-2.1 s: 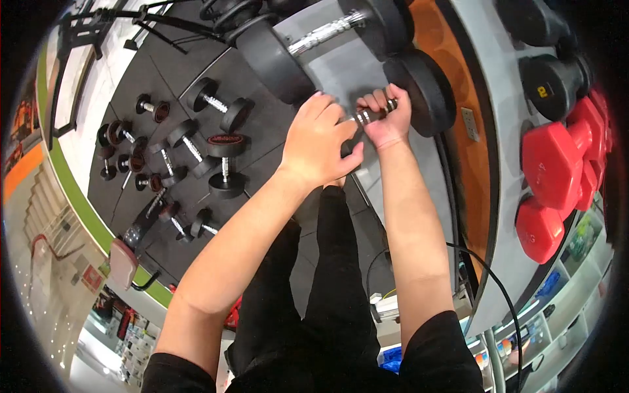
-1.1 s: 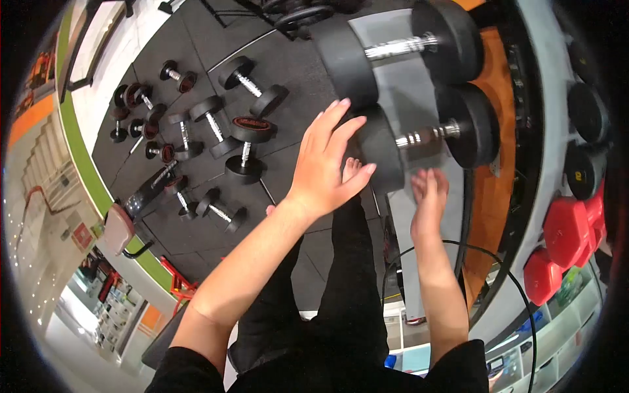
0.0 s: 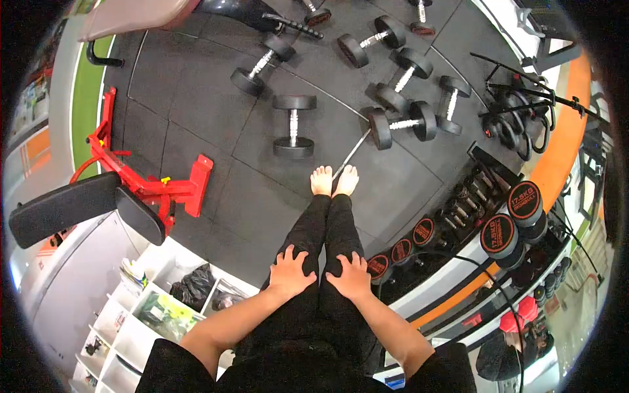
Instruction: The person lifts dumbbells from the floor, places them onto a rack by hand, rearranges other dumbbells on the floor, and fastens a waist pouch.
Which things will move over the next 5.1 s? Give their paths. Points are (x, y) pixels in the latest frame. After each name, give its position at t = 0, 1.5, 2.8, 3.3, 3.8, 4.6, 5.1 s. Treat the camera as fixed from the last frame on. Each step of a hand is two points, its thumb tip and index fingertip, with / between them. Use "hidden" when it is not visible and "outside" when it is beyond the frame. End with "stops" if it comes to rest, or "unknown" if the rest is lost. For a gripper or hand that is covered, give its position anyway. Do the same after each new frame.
black dumbbell with orange end label: (403, 125) (403, 125) (401, 123) (403, 123) (404, 132) (410, 165) (411, 163)
left hand: (313, 276)/(305, 254) (282, 188)/(279, 177) (320, 163)/(318, 157) (311, 162)/(311, 155) (311, 161)/(312, 154) (309, 160)/(312, 152) (290, 166)/(300, 146)
right hand: (329, 276)/(343, 256) (322, 223)/(331, 218) (373, 134)/(391, 117) (375, 135)/(392, 117) (377, 149)/(396, 132) (380, 168)/(401, 165) (388, 166)/(404, 162)

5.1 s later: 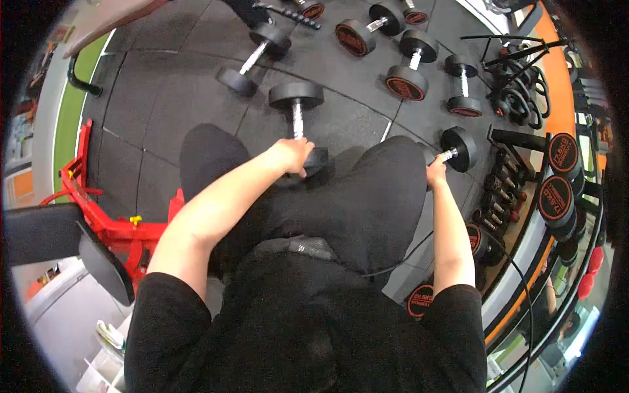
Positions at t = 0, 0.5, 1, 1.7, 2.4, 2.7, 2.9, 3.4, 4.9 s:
left hand: (300, 176)/(311, 146) (287, 224)/(288, 216) (280, 269)/(291, 239) (286, 289)/(299, 282) (289, 272)/(282, 257) (291, 260)/(287, 257) (294, 257)/(291, 255) (299, 253)/(295, 249) (291, 256)/(293, 246)
right hand: (421, 164)/(437, 154) (429, 154)/(436, 152) (420, 161)/(437, 153) (425, 158)/(441, 162) (423, 157)/(437, 154) (425, 159)/(436, 154) (421, 158)/(437, 153) (422, 157)/(437, 153) (436, 149)/(441, 155)

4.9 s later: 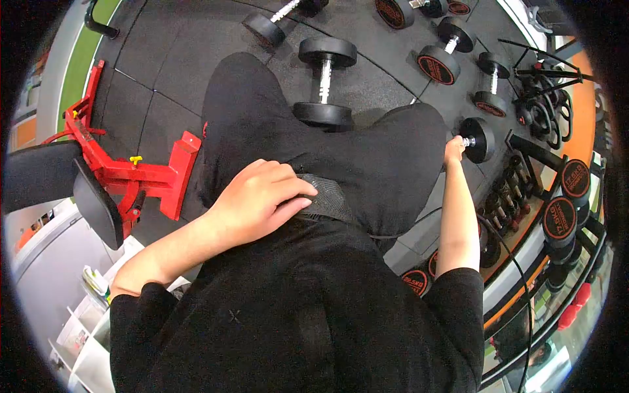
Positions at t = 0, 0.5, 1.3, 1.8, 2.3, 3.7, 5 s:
left hand: (304, 204)/(307, 194) (312, 215)/(320, 200) (307, 214)/(309, 206) (317, 203)/(319, 197) (311, 221)/(318, 196) (258, 170)/(262, 152) (314, 204)/(317, 198)
right hand: (457, 135)/(460, 143) (452, 137)/(456, 140) (456, 133)/(458, 141) (456, 134)/(458, 141) (455, 137)/(453, 137) (454, 136)/(458, 142) (435, 141)/(456, 140)

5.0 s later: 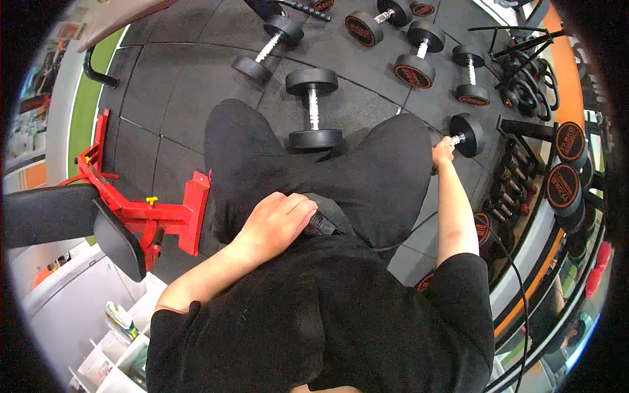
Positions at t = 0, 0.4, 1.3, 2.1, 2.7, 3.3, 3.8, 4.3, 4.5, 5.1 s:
left hand: (310, 215)/(311, 210) (308, 212)/(310, 208) (305, 213)/(307, 209) outside unknown
right hand: (425, 144)/(445, 139) (426, 146)/(445, 139) (424, 139)/(430, 129) outside unknown

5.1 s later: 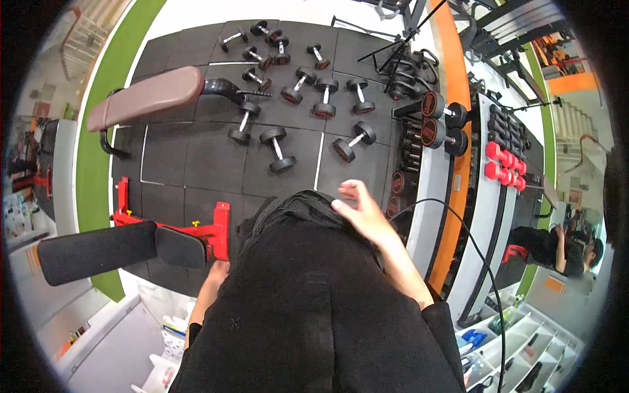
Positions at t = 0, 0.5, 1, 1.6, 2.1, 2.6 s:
left hand: (227, 261)/(227, 264) (234, 205)/(240, 200) (208, 213)/(211, 210) (295, 187)/(295, 184) (345, 164)/(339, 154) (363, 140)/(356, 135)
right hand: (337, 203)/(346, 185) (514, 184)/(515, 181) (501, 313)/(499, 311) (447, 256)/(443, 255) (434, 204)/(436, 204) (434, 172)/(443, 179)

